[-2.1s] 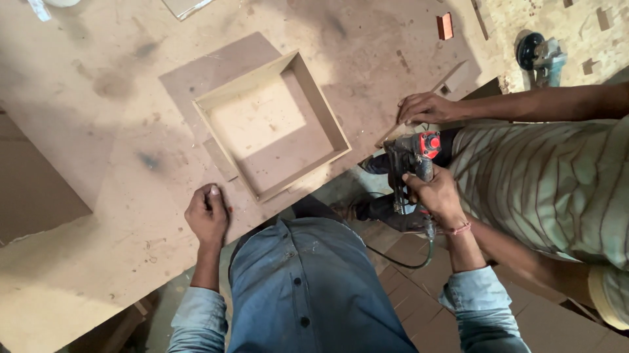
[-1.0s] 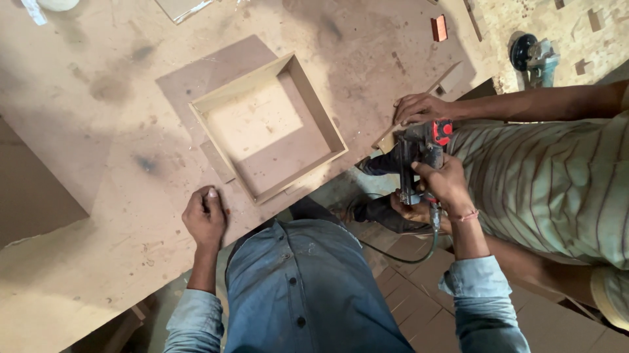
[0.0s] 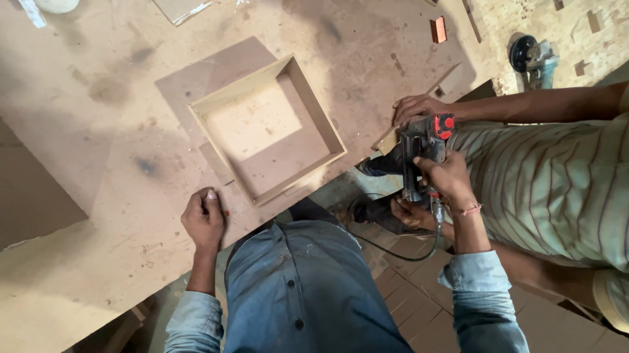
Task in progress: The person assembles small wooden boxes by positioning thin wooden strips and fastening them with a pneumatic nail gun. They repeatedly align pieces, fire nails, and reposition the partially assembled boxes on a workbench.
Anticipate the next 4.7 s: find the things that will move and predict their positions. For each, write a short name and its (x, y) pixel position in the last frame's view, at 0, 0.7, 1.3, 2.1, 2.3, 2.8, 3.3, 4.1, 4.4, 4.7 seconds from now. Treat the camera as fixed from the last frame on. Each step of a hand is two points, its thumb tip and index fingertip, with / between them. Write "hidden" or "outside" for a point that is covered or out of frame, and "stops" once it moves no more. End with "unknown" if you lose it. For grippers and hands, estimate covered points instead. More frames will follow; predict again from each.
pneumatic nail gun: (425, 150) (424, 150) (423, 154) (419, 155) (418, 153) (424, 148) (417, 143) (382, 98) (373, 70) (377, 70)
square wooden box frame: (268, 129) (268, 129) (268, 129) (268, 129) (268, 129) (268, 129) (268, 129) (268, 129) (268, 129) (241, 182)
left hand: (211, 192)/(210, 190) (214, 193)/(214, 191) (215, 192)/(215, 190) (215, 185)/(216, 184) (213, 186)/(213, 186) (211, 190)/(211, 189) (205, 188)/(206, 187) (199, 196)/(200, 197) (188, 203)/(181, 195) (196, 207)/(183, 206)
right hand: (418, 161)/(423, 166) (418, 161)/(422, 165) (415, 166)/(420, 170) (412, 166)/(417, 170) (412, 164)/(417, 168) (417, 157)/(422, 162) (410, 153)/(415, 155) (386, 99)/(386, 103) (384, 72)/(380, 75) (342, 102)/(347, 88)

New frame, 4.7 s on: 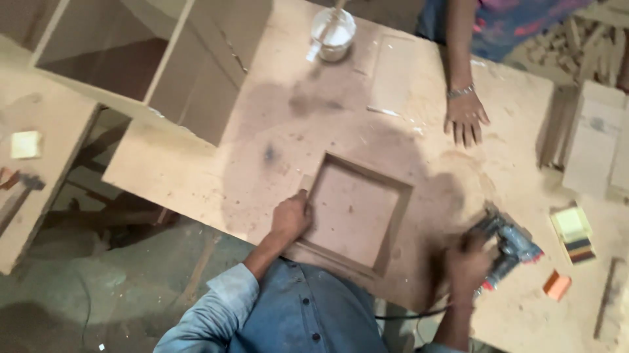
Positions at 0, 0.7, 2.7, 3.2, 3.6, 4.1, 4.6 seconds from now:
pneumatic nail gun: (503, 245) (454, 176) stops
square wooden box frame: (354, 214) (241, 130) hidden hidden hidden hidden hidden
plain wooden side panel: (593, 137) hidden (550, 83) (552, 82) (528, 89) (461, 117) (287, 158)
plain wooden side panel: hidden hidden hidden hidden hidden (477, 125) (352, 190)
left hand: (309, 207)/(303, 200) (156, 225)/(106, 158) unknown
right hand: (457, 241)/(468, 236) (316, 150)/(318, 124) (544, 97)/(581, 101) (494, 100)/(553, 92) (490, 109)/(546, 95) (457, 139)/(460, 133) (356, 183)/(356, 192)

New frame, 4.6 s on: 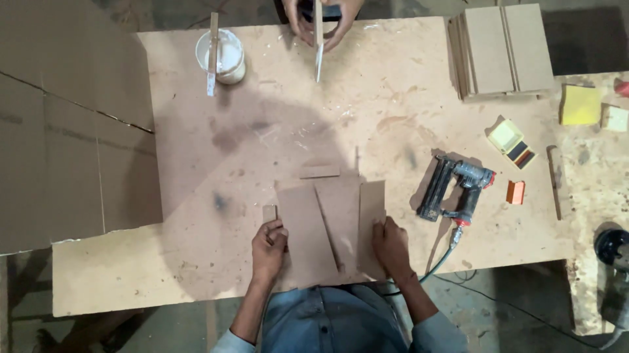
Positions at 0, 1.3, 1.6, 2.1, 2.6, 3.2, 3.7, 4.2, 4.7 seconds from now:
plain wooden side panel: (309, 233) (288, 220) (285, 220) (277, 244) (272, 245) (271, 243) (268, 240) (267, 241) (273, 235)
plain wooden side panel: (371, 226) (374, 228) (374, 228) (374, 228) (374, 228) (374, 228) (374, 228) (374, 228) (356, 235)
wooden panel with glued edges: (318, 39) (333, 61) (380, 115) (401, 133) (309, 190) (309, 176) (302, 190) (302, 190) (320, 189)
wooden panel with glued edges: hidden (336, 57) (384, 109) (366, 125) stops
left hand: (286, 232)/(284, 222) (289, 229)/(278, 213) (287, 225)/(276, 211) (277, 223)/(268, 194) (272, 225)/(264, 193) (271, 225)/(264, 191) (272, 222)/(262, 187) (278, 198)/(269, 182) (273, 188)/(274, 186)
right hand: (375, 220)/(377, 227) (355, 89)/(357, 82) (401, 132)/(415, 125) (405, 156)/(415, 154) (349, 190)/(332, 178) (329, 186)/(321, 150) (327, 192)/(317, 181) (326, 197)/(320, 184) (357, 231)/(377, 202)

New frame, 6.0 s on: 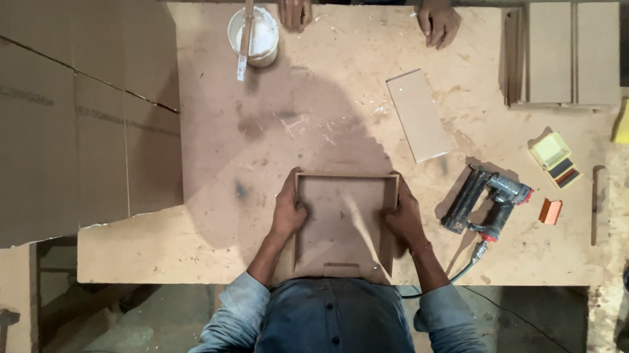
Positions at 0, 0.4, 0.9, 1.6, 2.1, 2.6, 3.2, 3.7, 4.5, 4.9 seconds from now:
plain wooden side panel: (296, 224) (298, 228) (305, 234) (305, 234) (348, 200) (343, 210) (341, 217) (345, 221) (344, 239) (344, 239)
plain wooden side panel: (391, 224) (390, 228) (422, 217) stops
wooden panel with glued edges: (418, 116) (418, 116) (442, 132) (511, 179) (428, 281) (429, 274) (424, 276) (429, 289) (456, 318) (469, 331)
left hand: (296, 206)/(296, 168) (298, 210)/(297, 172) (303, 208)/(285, 183) (282, 192)/(281, 200) (341, 262)/(357, 220) (358, 295)/(368, 259) (357, 278)/(366, 267) (364, 287)/(371, 277) (470, 309)/(484, 279) (472, 311)/(482, 285)
right hand: (389, 210)/(391, 169) (392, 216)/(391, 177) (423, 163)/(446, 138) (490, 188)/(493, 178) (415, 276)/(427, 263) (415, 266)/(425, 259) (409, 266)/(423, 268) (407, 267)/(419, 267) (467, 297)/(465, 288) (474, 303)/(470, 300)

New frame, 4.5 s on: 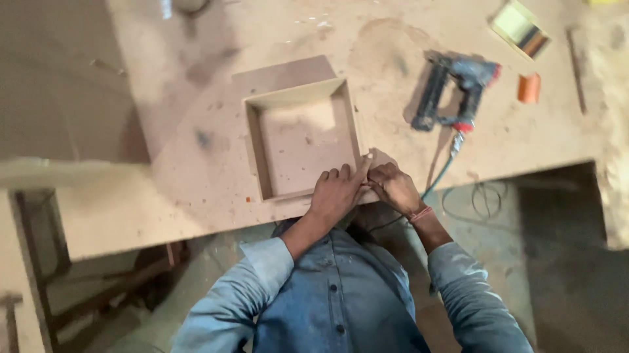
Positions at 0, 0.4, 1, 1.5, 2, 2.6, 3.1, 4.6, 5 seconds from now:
pneumatic nail gun: (455, 90) (455, 90) (449, 102) (409, 197) (405, 199) (407, 202) (407, 203) (402, 221) (409, 217)
wooden panel with glued edges: (313, 191) (325, 205) (330, 207) (327, 203) (329, 204) (333, 202) (332, 202) (340, 197) (340, 197)
left hand: (362, 192)/(366, 159) (372, 196)/(374, 168) (368, 199)/(374, 170) (364, 197)/(373, 167) (366, 197)/(375, 167) (374, 196)/(377, 166) (374, 195)/(375, 165) (376, 217)/(377, 220) (390, 215)/(377, 217)
right hand: (370, 186)/(368, 178) (381, 192)/(377, 189) (461, 124)/(476, 113) (427, 206)/(419, 202) (424, 212)/(418, 206) (427, 218)/(419, 208) (426, 219)/(417, 206) (410, 255)/(407, 216) (411, 256)/(406, 219)

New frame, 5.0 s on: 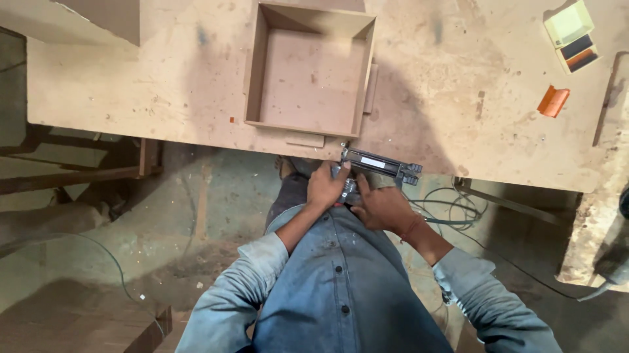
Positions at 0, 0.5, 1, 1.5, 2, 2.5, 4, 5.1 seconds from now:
pneumatic nail gun: (370, 176) (371, 175) (377, 174) (377, 174) (386, 172) (417, 97) (407, 26) (417, 28)
wooden panel with glued edges: (301, 129) (301, 129) (301, 129) (301, 129) (289, 139) stops
left hand: (348, 164)/(336, 165) (347, 163)/(339, 164) (347, 163)/(339, 164) (347, 164)/(340, 167) (335, 154)/(336, 139) (342, 32)/(323, 1) outside outside
right hand: (354, 210)/(363, 173) (354, 209)/(366, 174) (357, 211)/(368, 174) (356, 215)/(368, 174) (371, 208)/(399, 164) (416, 106)/(427, 96) (412, 32)/(408, 31) (423, 35)/(421, 35)

